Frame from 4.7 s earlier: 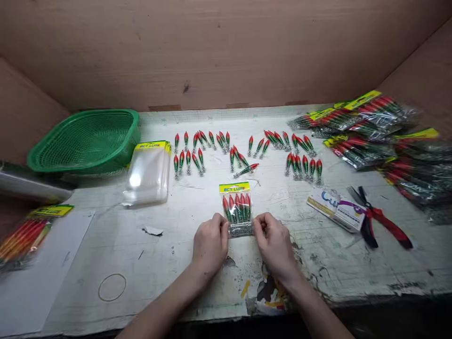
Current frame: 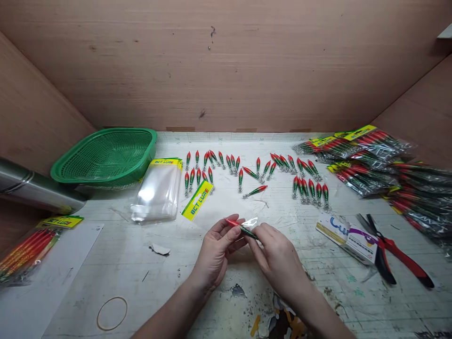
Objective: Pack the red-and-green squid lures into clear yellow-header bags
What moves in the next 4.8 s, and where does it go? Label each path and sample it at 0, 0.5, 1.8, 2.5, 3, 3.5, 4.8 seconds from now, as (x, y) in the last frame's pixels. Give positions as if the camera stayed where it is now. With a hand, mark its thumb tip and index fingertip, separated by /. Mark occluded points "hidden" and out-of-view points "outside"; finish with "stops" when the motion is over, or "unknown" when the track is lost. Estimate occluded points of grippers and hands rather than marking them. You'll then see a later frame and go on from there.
clear yellow-header bag: (219, 217) (220, 224) (224, 223) (225, 224) (223, 226) (223, 226) (229, 224)
red-and-green squid lure: (244, 230) (238, 230) (239, 229) (237, 233) (234, 229) (242, 229) (242, 232)
left hand: (241, 226)/(236, 217) (241, 227)/(238, 221) (242, 228)/(243, 213) (242, 228)/(243, 224) (237, 224)/(239, 221) (239, 225)/(239, 220) (239, 225)/(244, 218)
right hand: (249, 238)/(251, 245) (264, 244)/(259, 239) (266, 241)/(261, 233) (257, 229)/(253, 238) (261, 243)/(253, 241) (266, 242)/(266, 234) (270, 240)/(266, 234)

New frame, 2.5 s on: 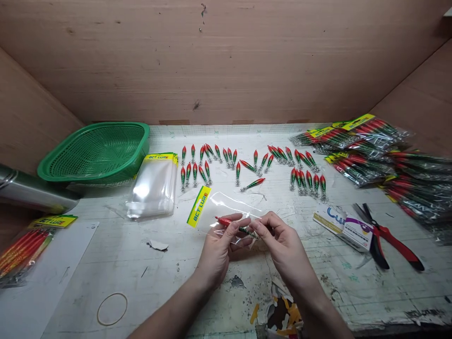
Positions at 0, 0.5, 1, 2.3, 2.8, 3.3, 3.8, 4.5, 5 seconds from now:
red-and-green squid lure: (235, 227) (232, 223) (240, 223) (239, 226) (224, 223) (221, 229) stops
red-and-green squid lure: (323, 186) (323, 186) (323, 186) (323, 186) (323, 186) (323, 186) (322, 183) (332, 186) (292, 231)
left hand: (239, 221)/(241, 217) (235, 218)/(237, 214) (236, 219)/(237, 214) (237, 219)/(242, 211) (222, 213)/(232, 202) (226, 212)/(236, 206) (226, 214)/(239, 209) (226, 213)/(239, 209) (224, 213)/(236, 207)
right hand: (255, 222)/(251, 231) (259, 236)/(251, 234) (264, 235)/(264, 226) (269, 232)/(264, 226) (252, 239)/(246, 235) (317, 202)/(315, 203) (323, 193)/(324, 200) (355, 194)/(351, 191) (336, 247)/(331, 235)

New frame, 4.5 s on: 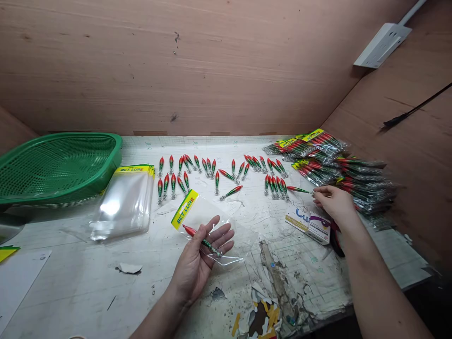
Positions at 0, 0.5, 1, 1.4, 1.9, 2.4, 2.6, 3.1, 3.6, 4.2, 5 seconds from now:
red-and-green squid lure: (298, 189) (262, 233) (239, 249) (248, 247) (214, 229) (206, 231) (207, 231) (207, 231) (205, 229) (207, 229) (212, 235)
red-and-green squid lure: (284, 187) (284, 187) (284, 187) (284, 187) (284, 187) (284, 187) (285, 187) (296, 184) (252, 236) (234, 231) (216, 228)
left hand: (205, 223)/(218, 218) (202, 223)/(215, 216) (197, 221)/(212, 213) (194, 220)/(210, 211) (207, 224)/(222, 218) (202, 225)/(216, 218) (203, 225)/(216, 218) (203, 225)/(216, 218) (203, 223)/(215, 217) (203, 224)/(217, 217) (208, 228)/(222, 223)
right hand: (315, 195)/(313, 193) (298, 243)/(294, 233) (273, 266)/(266, 258) (282, 266)/(276, 256) (242, 243)/(234, 241) (294, 197)/(295, 198) (287, 195)/(291, 199) (305, 189)/(308, 189) (285, 257)/(281, 248) (262, 260)/(253, 260) (263, 240)/(255, 235)

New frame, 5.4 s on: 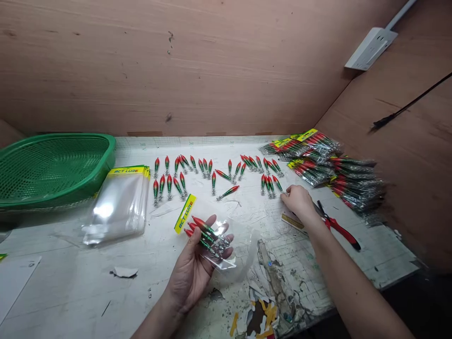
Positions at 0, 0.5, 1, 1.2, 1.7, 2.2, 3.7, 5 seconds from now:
clear yellow-header bag: (208, 235) (209, 235) (208, 235) (207, 236) (208, 233) (206, 234) (201, 233) (198, 234)
red-and-green squid lure: (201, 243) (203, 242) (201, 243) (200, 243) (201, 243) (201, 244) (195, 243) (192, 244)
red-and-green squid lure: (205, 236) (205, 237) (204, 237) (203, 237) (206, 236) (204, 238) (197, 236) (194, 238)
red-and-green squid lure: (208, 231) (207, 231) (206, 232) (204, 232) (206, 232) (205, 232) (197, 232) (193, 233)
red-and-green squid lure: (278, 185) (292, 185) (234, 238) (225, 231) (219, 228) (214, 225) (203, 225) (199, 227)
red-and-green squid lure: (228, 192) (228, 192) (228, 192) (228, 192) (228, 192) (228, 192) (225, 191) (256, 207)
left hand: (202, 229)/(212, 219) (204, 228)/(213, 219) (203, 227)/(212, 219) (203, 227)/(212, 219) (207, 229)/(215, 224) (210, 232)/(217, 222) (198, 226)/(206, 216) (197, 226)/(201, 217)
right hand: (283, 193)/(283, 193) (304, 190)/(308, 189) (260, 257)/(254, 249) (250, 250)/(245, 248) (249, 252)/(242, 246) (244, 253)/(237, 254) (225, 195)/(219, 198) (262, 215)/(259, 212)

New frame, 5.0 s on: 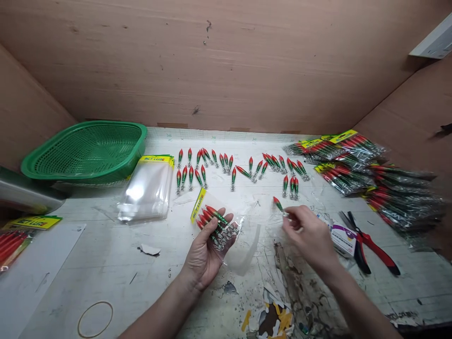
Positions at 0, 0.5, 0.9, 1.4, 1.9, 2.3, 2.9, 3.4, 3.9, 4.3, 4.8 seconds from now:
clear yellow-header bag: (218, 226) (220, 225) (220, 227) (222, 228) (223, 228) (224, 230) (223, 228) (227, 232) (229, 236) (231, 238) (237, 236)
red-and-green squid lure: (211, 234) (212, 234) (212, 236) (214, 236) (215, 237) (215, 238) (213, 239) (217, 240) (219, 241) (220, 243) (228, 235)
red-and-green squid lure: (214, 230) (216, 229) (216, 230) (218, 231) (218, 232) (220, 232) (218, 232) (223, 235) (224, 238) (225, 239) (232, 234)
red-and-green squid lure: (218, 225) (219, 225) (220, 225) (223, 227) (223, 227) (225, 227) (223, 227) (228, 231) (230, 235) (231, 236) (237, 233)
red-and-green squid lure: (220, 219) (223, 219) (224, 221) (228, 223) (227, 222) (231, 223) (228, 224) (234, 229) (236, 233) (237, 234) (242, 231)
red-and-green squid lure: (280, 208) (265, 251) (245, 230) (240, 228) (239, 224) (241, 226) (235, 222) (240, 227) (243, 232) (243, 232) (248, 231)
left hand: (218, 219)/(221, 211) (221, 221)/(224, 213) (224, 223)/(225, 215) (229, 225)/(230, 218) (231, 225)/(232, 219) (227, 223)/(226, 220) (234, 227)/(231, 224) (241, 231)/(238, 230) (243, 236)/(238, 230) (244, 239)/(239, 235) (247, 266)/(208, 215)
right hand: (285, 217)/(282, 214) (307, 286)/(296, 275) (276, 259)/(263, 248) (264, 252)/(261, 244) (264, 251)/(260, 241) (264, 254)/(257, 243) (266, 251)/(259, 240) (264, 255)/(261, 249) (261, 263)/(256, 260) (263, 263)/(257, 258) (261, 258)/(259, 266)

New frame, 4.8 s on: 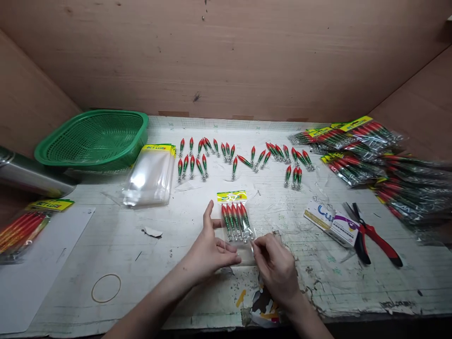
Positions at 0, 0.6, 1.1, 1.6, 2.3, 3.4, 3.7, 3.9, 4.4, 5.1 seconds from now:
clear yellow-header bag: (235, 222) (236, 221) (235, 218) (238, 218) (238, 213) outside outside stops
red-and-green squid lure: (226, 221) (227, 222) (227, 220) (229, 218) (228, 211) hidden hidden hidden hidden hidden
red-and-green squid lure: (230, 220) (231, 221) (232, 219) (234, 217) (233, 212) hidden hidden hidden hidden hidden
clear yellow-header bag: hidden hidden hidden hidden hidden (154, 169) (151, 173) (149, 175) (152, 175) (187, 172)
left hand: (243, 250)/(208, 202) (229, 248)/(207, 217) (220, 247)/(216, 219) (226, 247)/(230, 252) (224, 224)/(222, 231) unknown
right hand: (258, 243)/(255, 250) (231, 265)/(228, 269) (315, 226)/(312, 224) (256, 248)/(250, 250) (253, 225)/(255, 235) (447, 126)/(451, 130) (307, 200)/(305, 195) (310, 193)/(307, 195) (308, 177)/(307, 176) (297, 174)/(303, 182)

